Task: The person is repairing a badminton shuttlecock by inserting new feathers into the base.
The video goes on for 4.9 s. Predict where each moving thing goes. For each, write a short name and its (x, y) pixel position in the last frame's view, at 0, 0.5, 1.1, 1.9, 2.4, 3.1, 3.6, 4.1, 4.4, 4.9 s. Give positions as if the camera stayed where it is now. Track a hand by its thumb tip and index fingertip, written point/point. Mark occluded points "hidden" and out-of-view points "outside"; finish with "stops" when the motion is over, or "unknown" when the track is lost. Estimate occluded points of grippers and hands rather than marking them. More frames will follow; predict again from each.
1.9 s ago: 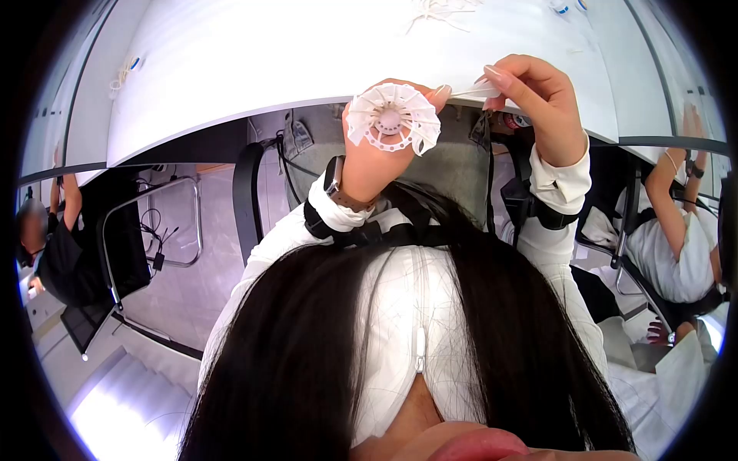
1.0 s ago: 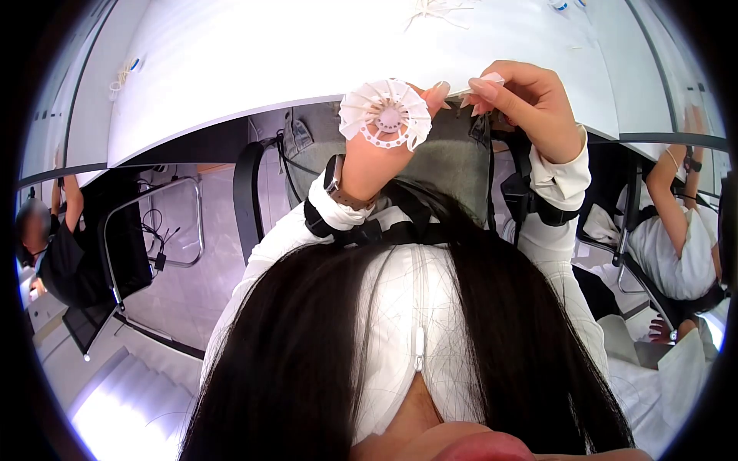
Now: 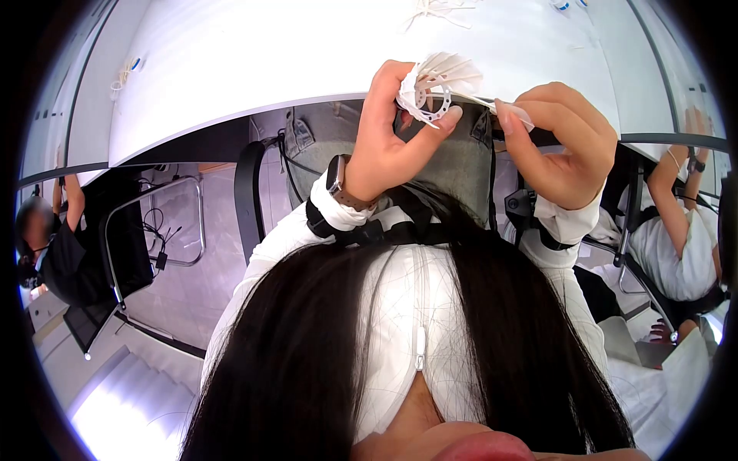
white shuttlecock with blue band: (436, 88) (440, 93) (444, 97) (446, 99) (448, 101) (449, 101) (441, 97) (438, 95) (437, 86) (448, 107)
white feather: (496, 107) (492, 112) (494, 106) (504, 104) (507, 106) (505, 103) (492, 109) (481, 110) (479, 110) (488, 116)
left hand: (452, 118)/(435, 79) (459, 122)/(441, 82) (458, 120)/(444, 79) (462, 123)/(448, 81) (460, 128)/(448, 88) (458, 127)/(448, 91) (453, 124)/(442, 90) (454, 121)/(438, 86) (458, 119)/(441, 82) (461, 133)/(449, 95)
right hand: (505, 109)/(515, 110) (502, 118)/(515, 119) (503, 113)/(515, 115) (511, 109)/(520, 111) (517, 109)/(523, 108) (519, 105)/(524, 104) (503, 117)/(511, 115) (493, 125)/(502, 120) (493, 127)/(501, 119) (499, 129)/(506, 124)

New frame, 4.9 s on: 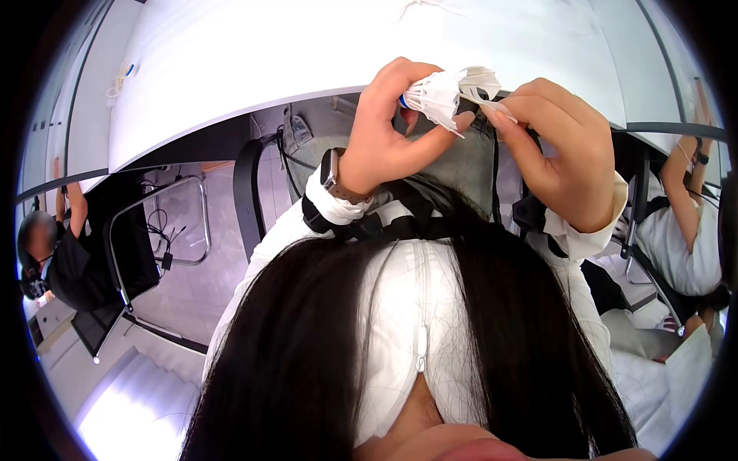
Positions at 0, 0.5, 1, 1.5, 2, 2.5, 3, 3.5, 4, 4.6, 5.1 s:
white shuttlecock with blue band: (445, 97) (450, 107) (449, 101) (448, 104) (449, 105) (450, 103) (442, 91) (439, 91) (434, 89) (453, 93) (416, 69)
white feather: (487, 105) (498, 106) (492, 105) (482, 110) (480, 111) (483, 106) (474, 87) hidden hidden hidden hidden
left hand: (460, 124)/(446, 84) (464, 131)/(452, 95) (461, 129)/(448, 92) (460, 132)/(449, 94) (464, 134)/(452, 92) (467, 133)/(452, 94) (457, 113)/(435, 76) (444, 109)/(434, 76) (449, 113)/(432, 78) (469, 136)/(466, 89) (447, 106)/(456, 94)
right hand: (498, 118)/(506, 113) (505, 117)/(522, 122) (517, 116)/(526, 123) (508, 121)/(517, 125) (507, 125)/(506, 122) (507, 117)/(502, 110) (496, 104)/(506, 101) (476, 87)/(482, 92) (470, 89)/(474, 96) (488, 86)/(487, 83) (590, 32)/outside

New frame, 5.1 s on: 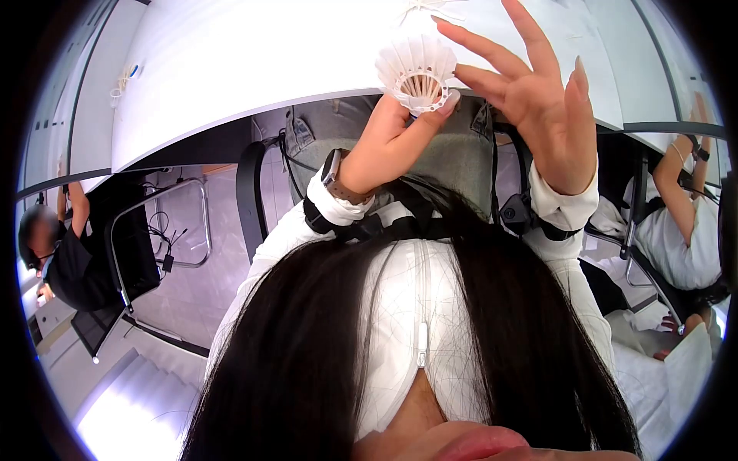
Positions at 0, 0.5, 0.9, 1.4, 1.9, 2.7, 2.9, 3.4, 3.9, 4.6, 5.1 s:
white shuttlecock with blue band: (416, 74) (425, 78) (426, 77) (433, 81) (434, 85) (442, 104) (441, 106) (446, 107) (455, 117) (433, 94) (387, 46)
left hand: (446, 109)/(455, 97) (445, 106)/(448, 78) (442, 105)/(443, 73) (445, 106)/(442, 73) (442, 110)/(439, 83) (410, 112)/(447, 142) (413, 109)/(454, 141) (415, 115)/(446, 151) (429, 130)/(473, 156) (407, 141)/(455, 137) (427, 79)/(426, 38)
right hand: (579, 35)/(509, 1) (619, 62)/outside (585, 55)/outside (599, 53)/outside (587, 71)/outside (434, 119)/(427, 27) (444, 99)/(430, 26) (445, 109)/(430, 51) (493, 70)/(444, 44) (454, 53)/(450, 25) (490, 27)/(485, 19)

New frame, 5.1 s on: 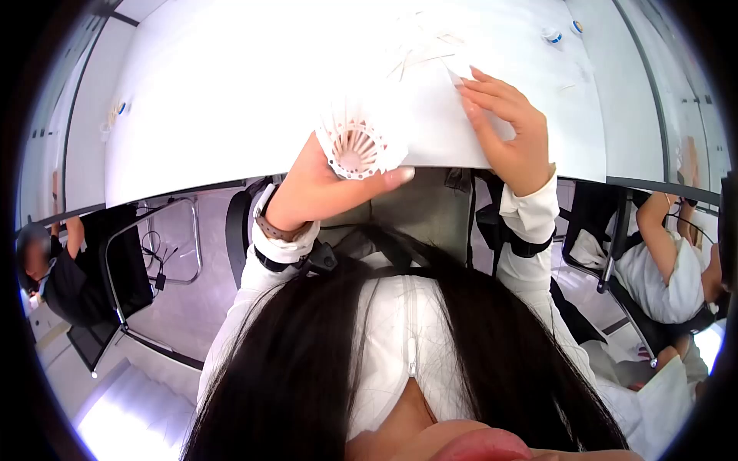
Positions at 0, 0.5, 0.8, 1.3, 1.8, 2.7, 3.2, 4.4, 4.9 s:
white shuttlecock with blue band: (359, 143) (429, 106) (427, 116) (416, 121) (421, 83) (438, 98) (435, 95) (428, 89) (444, 110)
white feather: (453, 77) (491, 96) (485, 101) (485, 92) (501, 102) (485, 97) (480, 97) (469, 103) (485, 109)
left hand: (396, 181)/(399, 131) (436, 118)/(435, 84) (426, 127)/(424, 110) (419, 134)/(420, 115) (445, 118)/(418, 67) (443, 129)/(431, 76) (442, 131)/(425, 74) (438, 122)/(418, 68) (441, 131)/(437, 85)
right hand: (471, 104)/(467, 93) (514, 61)/(506, 99) (495, 61)/(487, 96) (471, 100)/(460, 84) (531, 88)/(512, 93) (485, 99)/(486, 86) (476, 104)/(481, 85) (457, 120)/(468, 93) (470, 116)/(474, 100)

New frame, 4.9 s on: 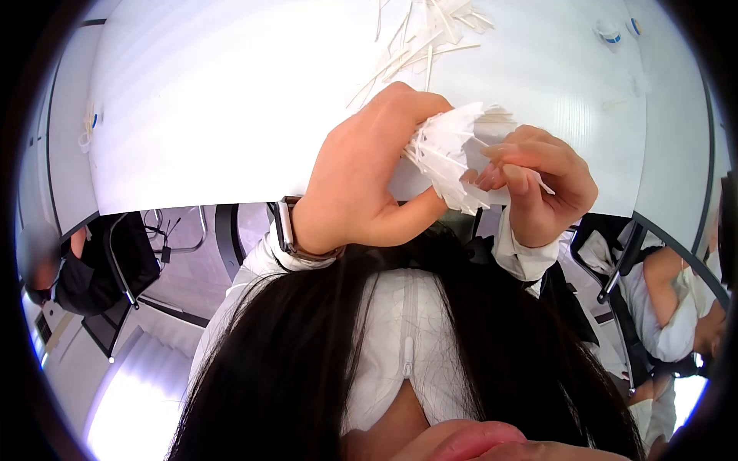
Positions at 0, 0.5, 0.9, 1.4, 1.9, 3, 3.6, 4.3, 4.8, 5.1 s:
white shuttlecock with blue band: (453, 151) (451, 152) (458, 154) (458, 158) (450, 161) (450, 159) (450, 159) (301, 150) (318, 148) (336, 145)
white feather: (513, 163) (518, 154) (518, 162) (519, 153) (507, 152) (484, 147) (483, 144) hidden hidden hidden
white feather: (428, 75) (428, 75) (428, 75) (428, 75) (428, 75) (428, 75) (428, 75) (428, 75) (456, 68) (467, 68)
left hand: (445, 179)/(448, 113) (444, 174)/(445, 120) (451, 180)/(453, 123) (449, 183)/(451, 127) (440, 188)/(446, 126) (445, 191)/(441, 128) (438, 190)/(448, 127) (374, 108)/(341, 71) (391, 112)/(364, 72) (396, 112)/(370, 77)
right hand: (489, 167)/(500, 145) (556, 172)/(546, 142) (549, 191)/(539, 157) (571, 156)/(540, 156) (540, 151)/(526, 156) (485, 141)/(494, 153) (478, 144)/(490, 153) (436, 152)/(423, 112) (439, 129)/(457, 86) (454, 118)/(478, 80)

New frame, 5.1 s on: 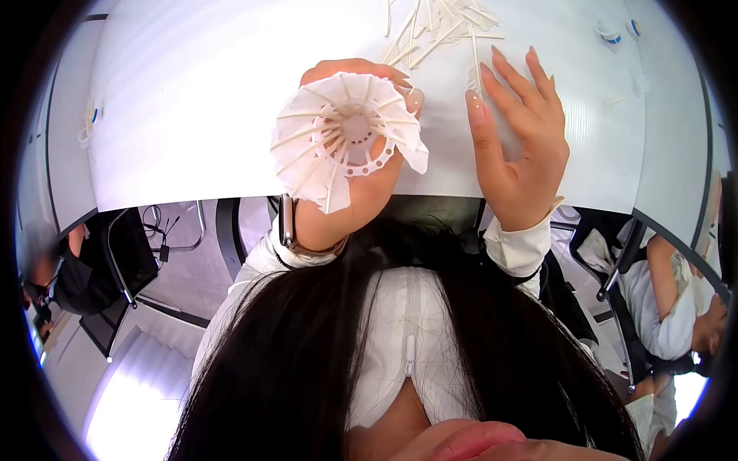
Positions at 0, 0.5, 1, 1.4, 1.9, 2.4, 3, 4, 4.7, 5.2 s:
white shuttlecock with blue band: (347, 137) (363, 97) (377, 108) (389, 129) (402, 126) (330, 127) (294, 145) (410, 134) (378, 159) (417, 177)
white feather: (476, 65) (474, 54) (473, 56) (482, 62) hidden hidden (419, 108) hidden (503, 115) (498, 123)
left hand: (407, 106)/(382, 70) (421, 134)/(380, 67) (433, 138)/(362, 46) (431, 143)/(390, 53) (429, 124)/(423, 94) (411, 95)/(375, 50) (392, 104)/(355, 70) (438, 138)/(424, 110) (424, 125)/(419, 124) (447, 173)/(437, 143)
right hand: (462, 114)/(485, 77) (475, 106)/(478, 77) (443, 123)/(470, 78) (502, 101)/(484, 75) (488, 138)/(462, 122) (463, 208)/(426, 192) (435, 174)/(417, 133) (485, 142)/(467, 128) (503, 137)/(491, 86) (511, 124)/(490, 126)

